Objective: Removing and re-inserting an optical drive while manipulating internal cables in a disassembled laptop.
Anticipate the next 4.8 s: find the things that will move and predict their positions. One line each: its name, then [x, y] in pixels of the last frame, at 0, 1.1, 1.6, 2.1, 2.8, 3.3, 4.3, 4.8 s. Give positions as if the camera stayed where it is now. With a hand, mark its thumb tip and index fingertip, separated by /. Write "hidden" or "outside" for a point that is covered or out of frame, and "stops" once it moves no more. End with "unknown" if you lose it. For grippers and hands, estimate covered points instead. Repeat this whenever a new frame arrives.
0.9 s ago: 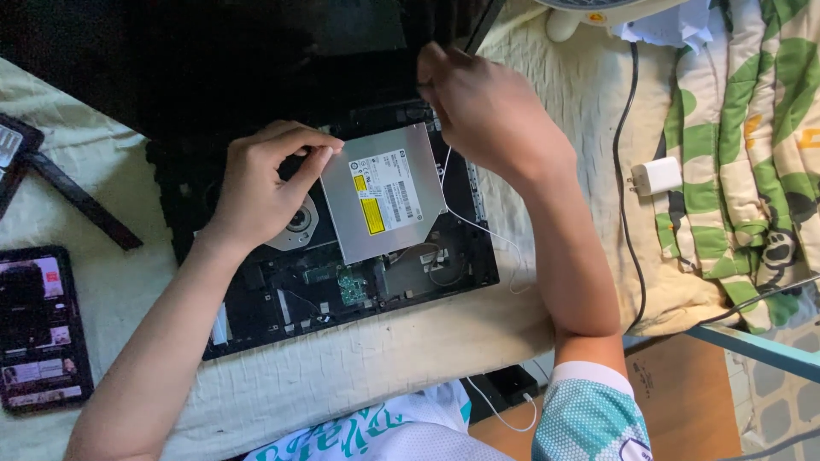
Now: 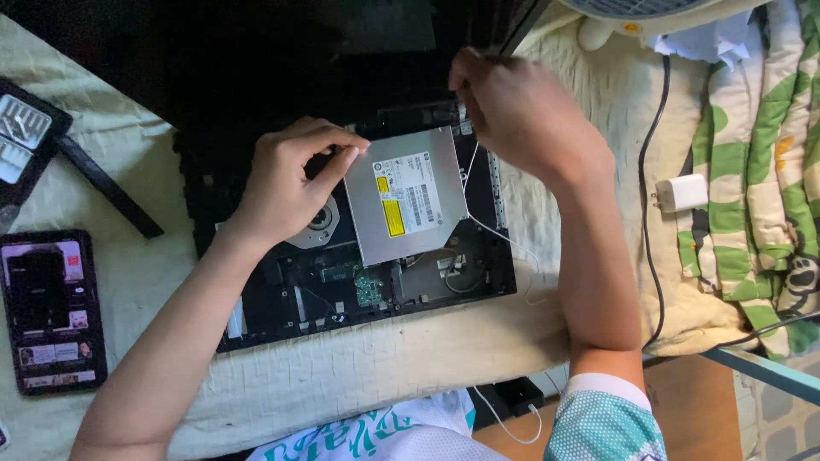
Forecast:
right hand: [470, 87]/[465, 87] [459, 76]/[469, 78] [451, 94]/[451, 88] [454, 96]/[449, 83] [462, 95]/[459, 83] [474, 99]/[459, 99] [473, 87]/[467, 88] [464, 88]/[465, 88]

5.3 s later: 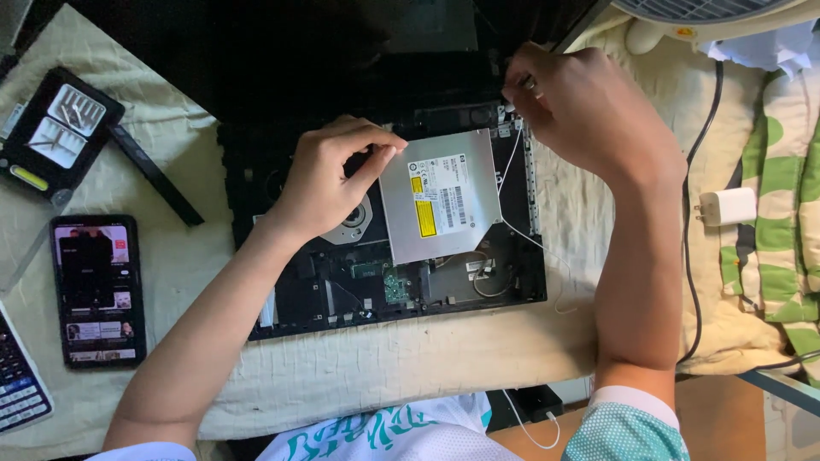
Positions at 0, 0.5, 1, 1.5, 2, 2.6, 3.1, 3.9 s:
thin white cable: [507, 170] [505, 171] [506, 172] [500, 180] [498, 183] [498, 183] [499, 184] [493, 217]
right hand: [519, 89]/[514, 88] [512, 92]/[505, 88] [512, 91]/[506, 89] [469, 102]/[465, 99] [445, 110]/[442, 104] [445, 113]/[440, 106] [437, 95]/[470, 111] [435, 104]/[428, 100]

